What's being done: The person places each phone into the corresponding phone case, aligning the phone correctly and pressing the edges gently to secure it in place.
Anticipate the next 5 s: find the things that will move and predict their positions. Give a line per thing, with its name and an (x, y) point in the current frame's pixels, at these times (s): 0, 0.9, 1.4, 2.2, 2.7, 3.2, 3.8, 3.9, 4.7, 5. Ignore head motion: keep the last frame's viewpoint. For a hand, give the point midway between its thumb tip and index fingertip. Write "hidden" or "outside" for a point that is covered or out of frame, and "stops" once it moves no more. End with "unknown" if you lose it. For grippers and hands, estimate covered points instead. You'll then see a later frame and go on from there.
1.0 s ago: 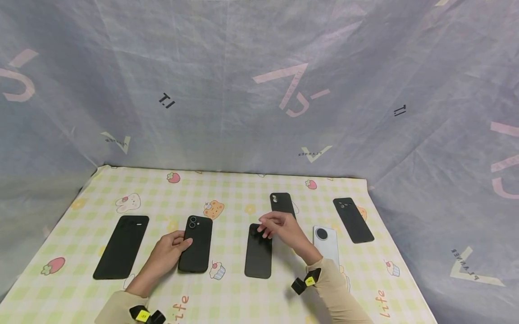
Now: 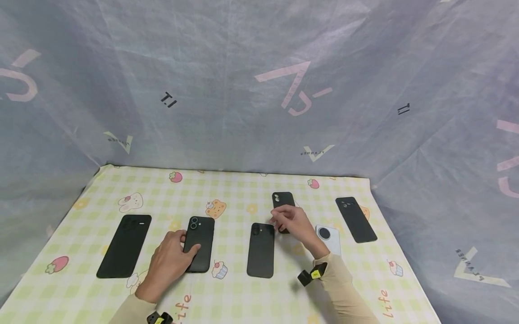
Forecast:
black phone case: (284, 203) (286, 213) (285, 213) (286, 210) (286, 210) (290, 216) (295, 221) (295, 221) (299, 222) (300, 223)
left hand: (192, 240) (193, 239) (191, 241) (191, 242) (192, 242) (215, 239) (253, 234) (257, 232) (260, 240) (261, 241)
right hand: (272, 213) (289, 200) (288, 214) (289, 211) (291, 210) (295, 213) (300, 217) stops

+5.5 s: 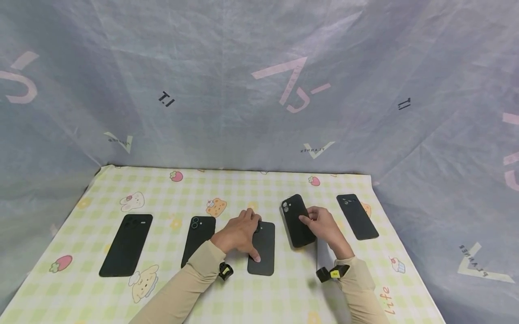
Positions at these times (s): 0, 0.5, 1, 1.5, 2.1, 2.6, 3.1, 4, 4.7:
black phone case: (298, 221) (299, 219) (300, 218) (301, 218) (302, 218) (302, 219) (303, 219) (285, 227) (273, 234)
black smartphone: (262, 248) (262, 247) (264, 247) (265, 246) (264, 248) (261, 247) (262, 247) (263, 240) (256, 240)
left hand: (262, 239) (263, 239) (264, 236) (261, 236) (262, 239) (261, 239) (259, 230) (257, 220) (254, 216)
right hand: (302, 217) (303, 216) (305, 216) (306, 215) (305, 215) (305, 216) (307, 217) (289, 225) (279, 232)

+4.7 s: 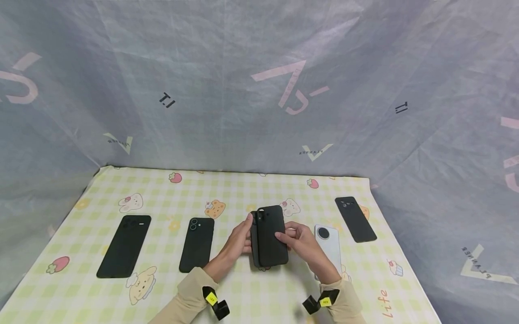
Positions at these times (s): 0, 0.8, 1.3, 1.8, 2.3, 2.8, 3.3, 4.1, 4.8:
black phone case: (272, 236) (270, 236) (266, 237) (265, 237) (265, 237) (262, 225) (261, 223) (265, 227) (271, 246)
black smartphone: (255, 241) (253, 241) (263, 240) (264, 239) (264, 238) (262, 226) (261, 224) (265, 227) (271, 246)
left hand: (253, 217) (253, 216) (253, 215) (260, 226) (259, 225) (255, 217) (252, 217) (254, 222) (253, 225)
right hand: (277, 234) (275, 234) (274, 233) (271, 233) (270, 233) (270, 235) (272, 233) (280, 233) (289, 246)

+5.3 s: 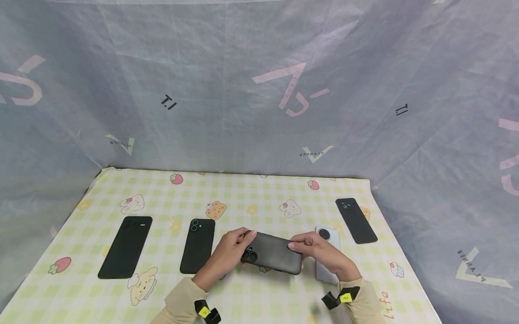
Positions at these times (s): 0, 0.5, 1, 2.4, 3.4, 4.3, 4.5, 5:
black phone case: (272, 252) (272, 252) (271, 252) (270, 241) (266, 235) stops
black smartphone: (272, 252) (272, 252) (271, 252) (270, 241) (266, 235) stops
left hand: (258, 235) (256, 237) (257, 236) (254, 228) (250, 222) stops
right hand: (288, 249) (287, 250) (287, 250) (286, 236) (286, 245) stops

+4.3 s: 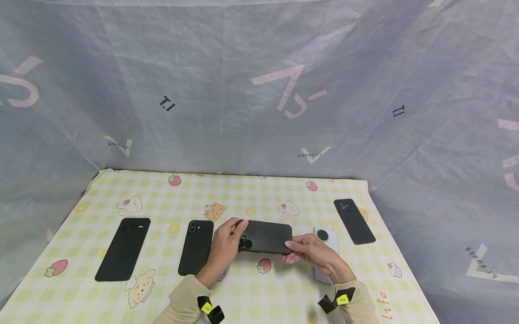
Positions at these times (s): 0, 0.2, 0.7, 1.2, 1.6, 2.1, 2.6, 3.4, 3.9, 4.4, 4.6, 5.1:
left hand: (248, 223) (249, 222) (248, 222) (247, 221) (247, 221) (247, 221) (247, 221) (250, 226) (252, 233) (254, 234) stops
right hand: (284, 248) (284, 248) (284, 249) (284, 246) (284, 245) (285, 245) (288, 247) (291, 242) (290, 242) (293, 237) stops

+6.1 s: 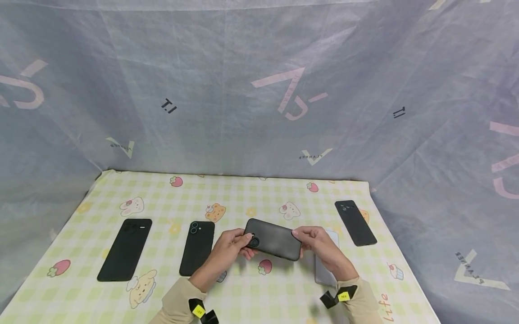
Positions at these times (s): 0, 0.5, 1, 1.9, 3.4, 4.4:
right hand: (292, 237) (292, 238) (292, 237) (292, 238) (290, 253) (279, 249)

